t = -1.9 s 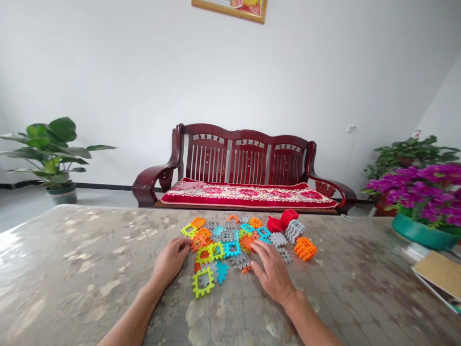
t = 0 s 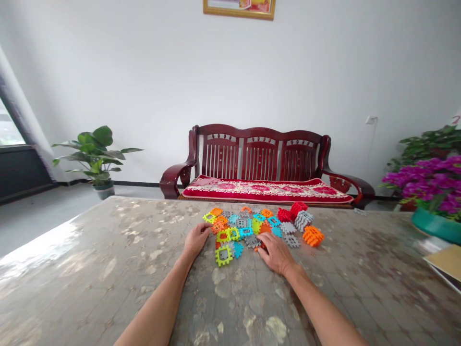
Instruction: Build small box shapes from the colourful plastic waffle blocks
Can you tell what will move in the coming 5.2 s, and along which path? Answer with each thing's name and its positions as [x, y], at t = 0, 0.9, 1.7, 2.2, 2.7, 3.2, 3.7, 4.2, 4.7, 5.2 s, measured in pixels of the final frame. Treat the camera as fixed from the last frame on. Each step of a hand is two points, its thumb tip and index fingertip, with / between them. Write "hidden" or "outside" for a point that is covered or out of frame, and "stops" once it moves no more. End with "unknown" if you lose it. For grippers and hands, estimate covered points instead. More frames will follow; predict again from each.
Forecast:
lime green waffle frame: [224, 255] [215, 243] [202, 241] [195, 239] stops
solid blue waffle tile: [238, 250] [238, 250] [238, 250] [231, 249] [225, 241] stops
orange waffle frame: [218, 227] [218, 227] [218, 227] [218, 227] [218, 227] [218, 227] [218, 227] [218, 227] [227, 212] hidden
left hand: [210, 229]/[213, 228] [218, 246]/[219, 232] [203, 240]/[208, 230] [226, 260]/[232, 245] [215, 252]/[225, 246] [226, 251]/[231, 232] [220, 243]/[226, 233] [213, 225]/[218, 219] [219, 221]/[221, 220] [218, 218]/[221, 218]

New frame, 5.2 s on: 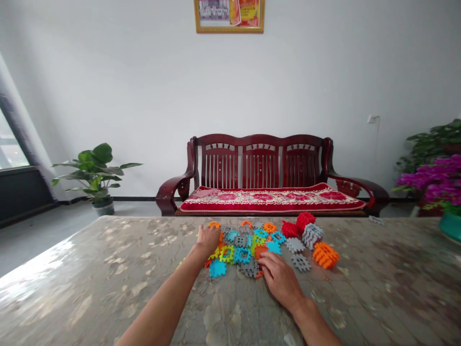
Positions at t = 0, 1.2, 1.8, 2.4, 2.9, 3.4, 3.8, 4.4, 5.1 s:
orange waffle frame: hidden [254, 245] [258, 253] [274, 247] [333, 239] [330, 247] [326, 248] stops
left hand: [215, 237]/[219, 236] [256, 253]/[251, 254] [261, 271]/[260, 263] [233, 261]/[232, 254] [171, 256]/[173, 245] [176, 254]/[178, 245] [176, 255]/[179, 245] [178, 253]/[181, 246] [179, 253]/[183, 246]
right hand: [266, 266]/[257, 264] [261, 262]/[260, 247] [258, 264]/[259, 247] [276, 256]/[276, 236] [332, 246]/[343, 236] [330, 249]/[335, 240] [331, 249]/[335, 242] [327, 251]/[332, 241] [327, 257]/[331, 241]

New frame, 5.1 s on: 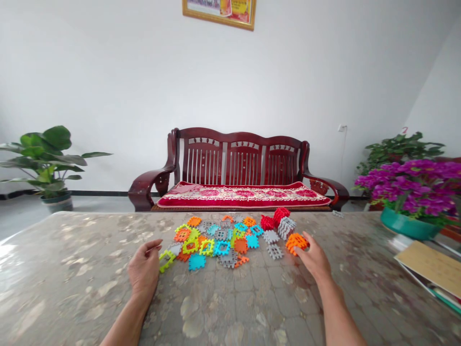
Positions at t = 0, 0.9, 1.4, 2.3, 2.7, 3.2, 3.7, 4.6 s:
solid grey waffle tile: [153, 248] [155, 248] [155, 248] [166, 247] [170, 247] [174, 248] stops
left hand: [155, 249]/[160, 242] [157, 248]/[160, 242] [158, 247]/[160, 242] [161, 248]/[166, 242] [165, 249]/[171, 243] stops
right hand: [297, 246]/[302, 233] [294, 248]/[308, 231] [295, 247]/[312, 233] [295, 236]/[296, 226] [258, 250]/[252, 239] [249, 255]/[244, 256] [252, 250]/[246, 249] [247, 223]/[247, 218]

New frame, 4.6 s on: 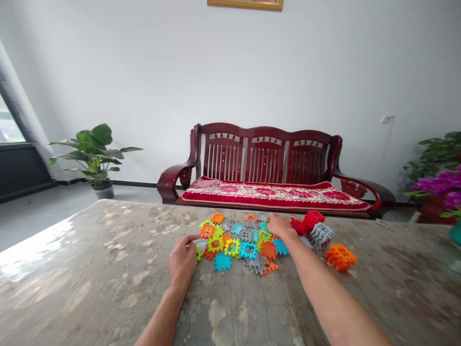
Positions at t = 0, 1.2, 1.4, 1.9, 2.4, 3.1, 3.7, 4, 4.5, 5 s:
orange waffle frame: hidden [270, 249] [269, 250] [270, 249] [271, 252] [271, 252] [290, 243] [328, 235] [344, 246] [340, 251]
right hand: [272, 225]/[271, 219] [277, 231]/[276, 240] [281, 253]/[275, 236] [272, 257]/[270, 236] [272, 260]/[275, 241] [272, 263]/[276, 239] [294, 252]/[296, 232] [330, 244]/[338, 228] [352, 253]/[359, 241] [351, 250]/[353, 237]

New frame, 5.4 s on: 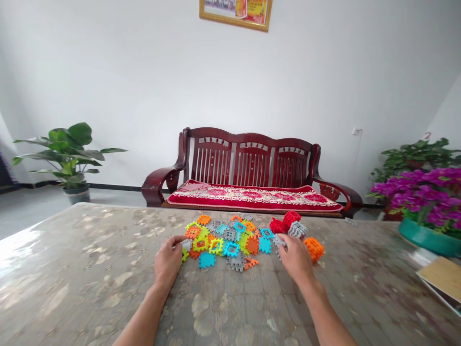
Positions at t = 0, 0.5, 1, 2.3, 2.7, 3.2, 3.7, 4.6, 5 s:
solid grey waffle tile: [237, 260] [237, 260] [237, 260] [239, 256] [247, 254] [250, 254] stops
right hand: [283, 244]/[278, 236] [259, 256]/[251, 242] [256, 254]/[251, 241] [242, 262]/[239, 257] [255, 248]/[251, 253] [259, 247]/[256, 255] [260, 248]/[255, 248] [261, 253]/[255, 249] [261, 253]/[253, 250]

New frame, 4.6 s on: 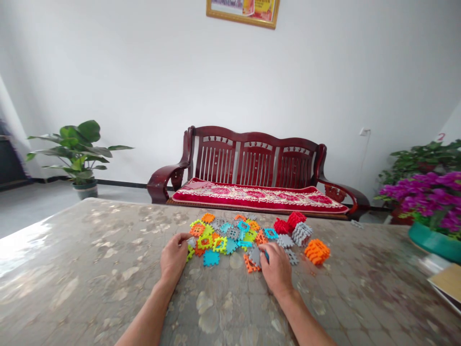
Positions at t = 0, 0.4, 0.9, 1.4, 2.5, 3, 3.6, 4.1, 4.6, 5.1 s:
solid grey waffle tile: [256, 255] [255, 255] [256, 256] [255, 256] [253, 257] [255, 261] [262, 255] [268, 254] stops
right hand: [265, 253]/[259, 248] [265, 253]/[258, 250] [265, 254]/[257, 251] [264, 254]/[257, 251] [258, 257]/[255, 249] [251, 267]/[250, 247] [263, 250]/[259, 242] [267, 255]/[266, 239] [271, 268]/[261, 245] [272, 262]/[263, 242]

